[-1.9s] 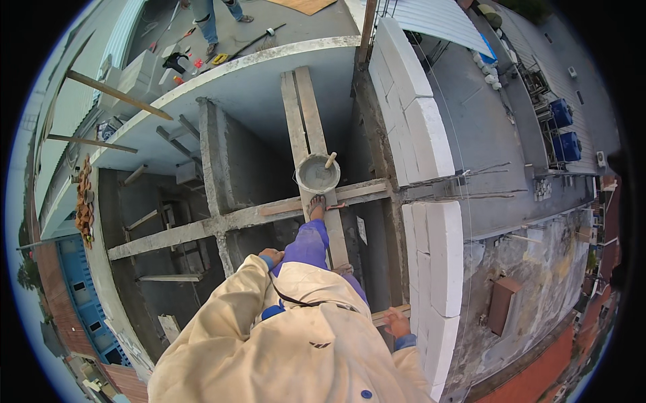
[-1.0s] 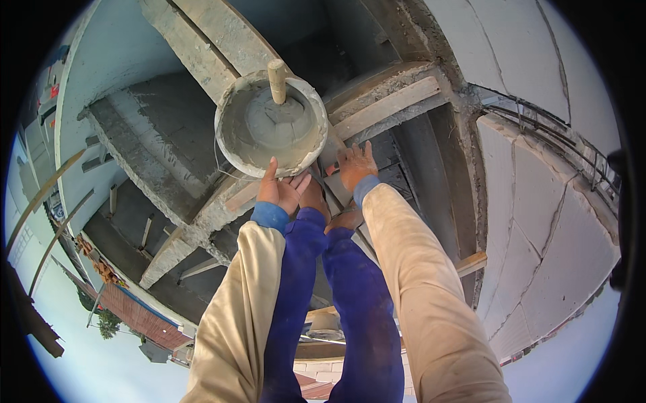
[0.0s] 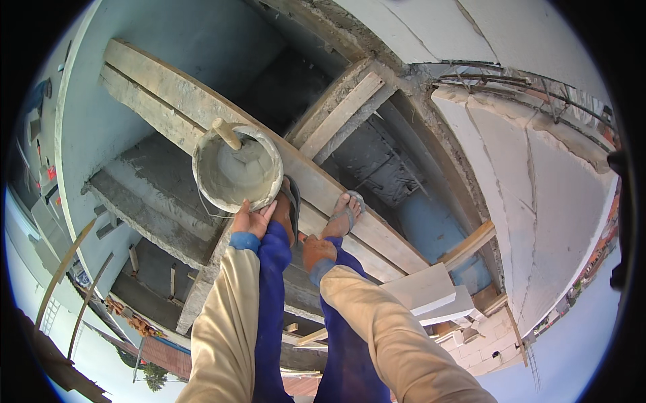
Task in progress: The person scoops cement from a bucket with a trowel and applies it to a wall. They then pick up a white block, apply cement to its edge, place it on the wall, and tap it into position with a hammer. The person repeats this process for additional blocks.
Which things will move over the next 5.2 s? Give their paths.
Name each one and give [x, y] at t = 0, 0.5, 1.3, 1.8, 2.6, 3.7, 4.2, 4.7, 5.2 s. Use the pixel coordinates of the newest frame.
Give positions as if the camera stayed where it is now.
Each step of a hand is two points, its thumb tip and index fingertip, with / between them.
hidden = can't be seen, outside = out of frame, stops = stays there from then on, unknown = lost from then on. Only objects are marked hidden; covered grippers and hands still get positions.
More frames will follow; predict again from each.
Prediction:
cement bucket: [238, 168] [236, 168] [238, 168] [238, 168] [235, 173] [188, 315] [161, 297] [49, 281] hidden
wooden-handled trowel: [235, 145] [235, 145] [235, 145] [235, 145] [235, 145] [235, 145] [235, 145] [235, 145] [305, 116]
claw hammer with orange and black handle: [302, 237] [317, 237] [344, 238] hidden hidden hidden hidden hidden hidden
left hand: [245, 198]/[255, 191] [251, 197]/[242, 203] [250, 231]/[247, 223] [248, 202]/[247, 207] [243, 213]/[237, 202] [201, 319]/[211, 312] [197, 298]/[194, 301] [105, 331]/[101, 306] [90, 333]/[77, 277]
right hand: [306, 245]/[312, 243] [299, 243]/[304, 241] [349, 271]/[363, 260] [551, 191]/[560, 179] unknown

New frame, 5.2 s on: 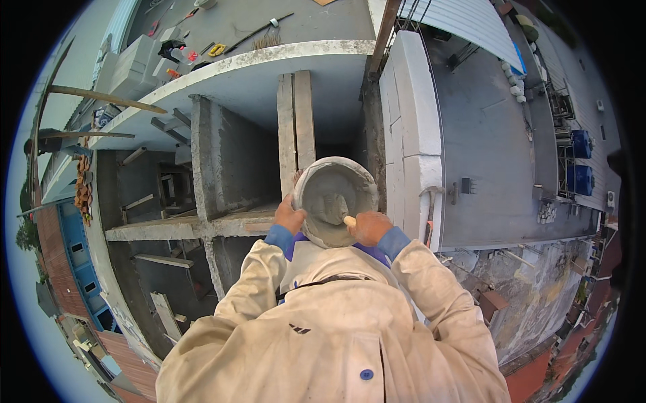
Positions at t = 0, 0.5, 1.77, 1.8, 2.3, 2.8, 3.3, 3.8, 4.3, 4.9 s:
cement bucket: [335, 200] [336, 196] [331, 177] [327, 175] [299, 145] [310, 153] [325, 168] [309, 163] [307, 200] [302, 207]
wooden-handled trowel: [341, 214] [337, 208] [349, 205] [351, 206] [393, 207] [391, 227] [333, 208] [341, 193] [436, 70] [444, 52]
left hand: [303, 211]/[298, 196] [311, 212]/[300, 187] [308, 200]/[304, 180] [307, 197]/[302, 178] [290, 175]/[282, 167] [291, 181]/[289, 161] [304, 189]/[299, 172] [290, 193]/[285, 179] [290, 229]/[286, 218] [285, 238]/[284, 234]
right hand: [353, 234]/[363, 228] [352, 228]/[354, 225] [366, 232]/[356, 212] [366, 233]/[357, 213] [399, 244]/[400, 222] [402, 236]/[402, 233] [340, 221]/[339, 214] [362, 192]/[352, 187] [422, 68]/[422, 66] [427, 52]/[431, 53]

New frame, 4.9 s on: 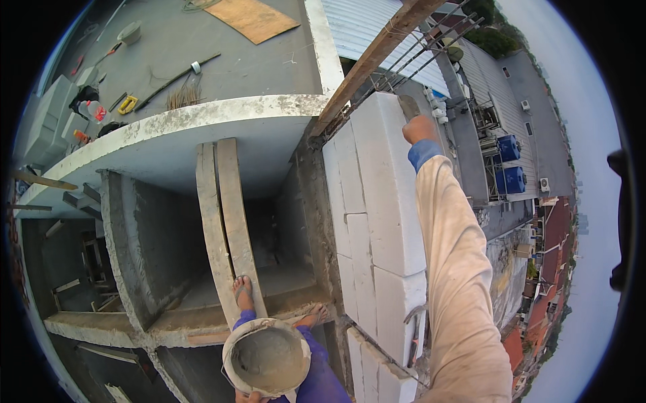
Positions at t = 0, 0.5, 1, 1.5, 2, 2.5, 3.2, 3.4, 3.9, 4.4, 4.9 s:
cement bucket: [266, 358] [266, 326] [313, 264] [300, 280] [250, 317] [251, 326] [317, 282] [331, 279] [300, 289] [263, 318] [258, 337]
wooden-handled trowel: [410, 111] [423, 217] [327, 302] [313, 315] [429, 188] [420, 179] [337, 301] [339, 306] [326, 320] [380, 237] [368, 196]
left hand: [256, 390]/[250, 380] [254, 361]/[245, 342] [283, 292]/[279, 266] [272, 304]/[268, 280] [234, 346]/[226, 327] [236, 355]/[229, 339] [286, 306]/[285, 281] [302, 303]/[300, 274] [274, 317]/[272, 296] [248, 348]/[239, 330] [241, 364]/[233, 350]
right hand: [409, 126]/[411, 125] [416, 239]/[418, 237] [341, 330]/[340, 311] [339, 336]/[321, 325] [422, 210]/[428, 200] [412, 201]/[413, 200] [349, 341]/[350, 323] [347, 337]/[349, 320] [343, 346]/[327, 337] [383, 272]/[370, 260] [350, 213]/[362, 213]

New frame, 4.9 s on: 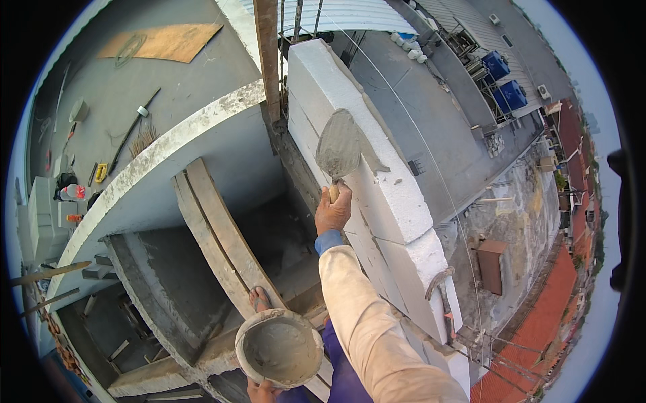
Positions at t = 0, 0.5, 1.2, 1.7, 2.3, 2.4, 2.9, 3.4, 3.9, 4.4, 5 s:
cement bucket: [279, 348] [273, 332] [274, 266] [257, 298] [266, 360] [268, 360] [262, 318] [262, 280] [253, 332] [266, 357] [268, 299]
wooden-handled trowel: [337, 161] [303, 132] [298, 293] [305, 244] [309, 80] [303, 73] [296, 250] [288, 311] [325, 116] [290, 88] [302, 307]
left hand: [266, 380]/[257, 367] [264, 367]/[255, 353] [260, 302]/[251, 281] [250, 333]/[240, 315] [259, 388]/[255, 384] [262, 389]/[259, 386] [255, 348]/[247, 336] [249, 313]/[241, 295] [246, 362]/[237, 352] [258, 387]/[254, 381] [258, 334]/[250, 317]
right hand: [325, 188]/[338, 184] [304, 164]/[314, 153] [312, 317]/[309, 305] [335, 271]/[310, 270] [301, 112]/[311, 97] [299, 106]/[307, 91] [315, 278]/[316, 264] [309, 318]/[306, 321] [307, 154]/[320, 137] [293, 118]/[298, 103] [323, 329]/[324, 318]

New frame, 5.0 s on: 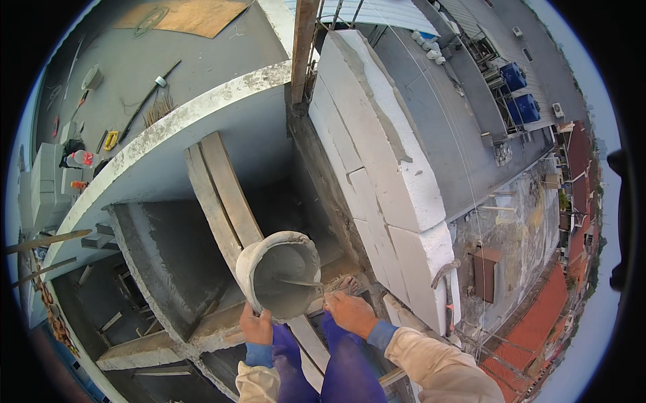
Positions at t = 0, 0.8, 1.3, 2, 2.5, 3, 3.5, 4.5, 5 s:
cement bucket: [280, 275] [292, 310] [294, 291] [290, 289] [279, 327] [265, 315] [271, 322] [308, 313] [325, 334]
wooden-handled trowel: [311, 286] [360, 126] [327, 293] [386, 98] [371, 38] [370, 37] [422, 138] [429, 207] [408, 164]
left hand: [266, 309]/[259, 292] [273, 339]/[267, 327] [274, 321]/[270, 305] [277, 322]/[268, 307] [270, 355]/[261, 340] [259, 345]/[248, 332] [265, 348]/[255, 335] [284, 345]/[275, 325] [304, 363]/[294, 347]
right hand: [329, 309]/[331, 299] [349, 156]/[361, 145] [349, 315]/[350, 304] [388, 128]/[382, 129] [373, 55]/[378, 56] [371, 51]/[376, 53] [417, 158]/[419, 157] [421, 220]/[424, 214] [397, 173]/[405, 170]

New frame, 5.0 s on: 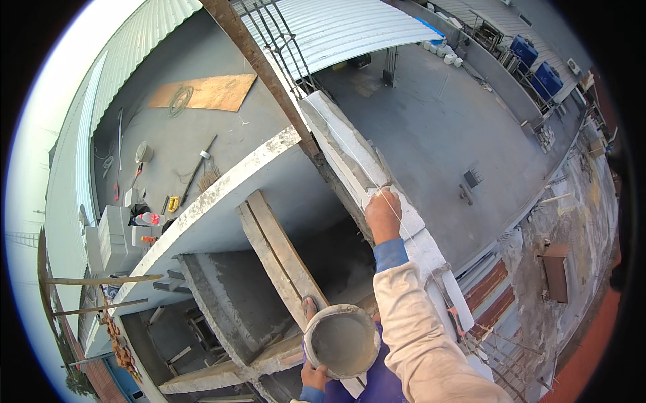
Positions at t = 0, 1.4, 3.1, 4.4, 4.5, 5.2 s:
cement bucket: [341, 341] [302, 298] [294, 297] stops
wooden-handled trowel: [385, 188] [363, 374] outside outside outside [361, 349]
short white block: hidden [376, 395] outside outside outside [299, 376]
left hand: [324, 366]/[318, 353] [291, 314]/[287, 309] [328, 383]/[325, 377] outside/[386, 398] outside/[386, 389] [299, 397]/[268, 378]
right hand: [375, 199]/[384, 194] [360, 392]/[359, 394] outside outside outside [359, 364]/[367, 362]

